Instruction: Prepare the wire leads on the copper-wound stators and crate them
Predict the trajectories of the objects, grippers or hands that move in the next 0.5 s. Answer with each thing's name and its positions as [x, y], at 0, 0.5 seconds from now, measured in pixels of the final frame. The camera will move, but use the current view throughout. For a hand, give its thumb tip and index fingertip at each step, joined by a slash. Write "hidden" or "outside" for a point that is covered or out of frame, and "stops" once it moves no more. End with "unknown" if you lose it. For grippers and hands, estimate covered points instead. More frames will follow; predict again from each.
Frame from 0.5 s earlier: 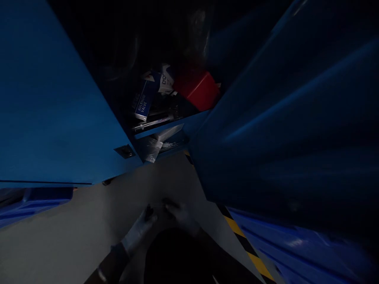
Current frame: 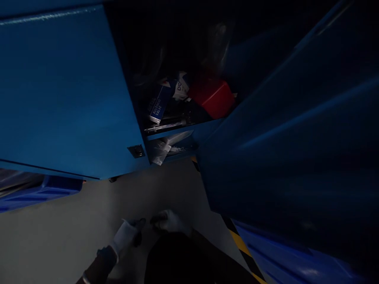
white cable tie: [148, 222] [147, 192]
white cable tie: [148, 223] [146, 196]
left hand: [150, 217]/[141, 237] [132, 205]/[133, 207]
right hand: [157, 229]/[151, 225] [159, 201]/[156, 202]

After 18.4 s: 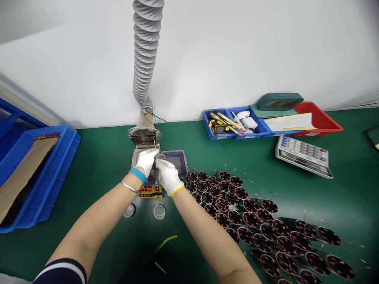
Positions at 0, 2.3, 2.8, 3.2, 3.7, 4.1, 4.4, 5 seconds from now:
white cable tie: [155, 146] [154, 146] [155, 148] [156, 142] [157, 134] stops
left hand: [157, 145]/[158, 148] [150, 133]/[149, 130] unknown
right hand: [155, 161]/[154, 162] [152, 155]/[152, 156] [154, 154]/[153, 154] unknown

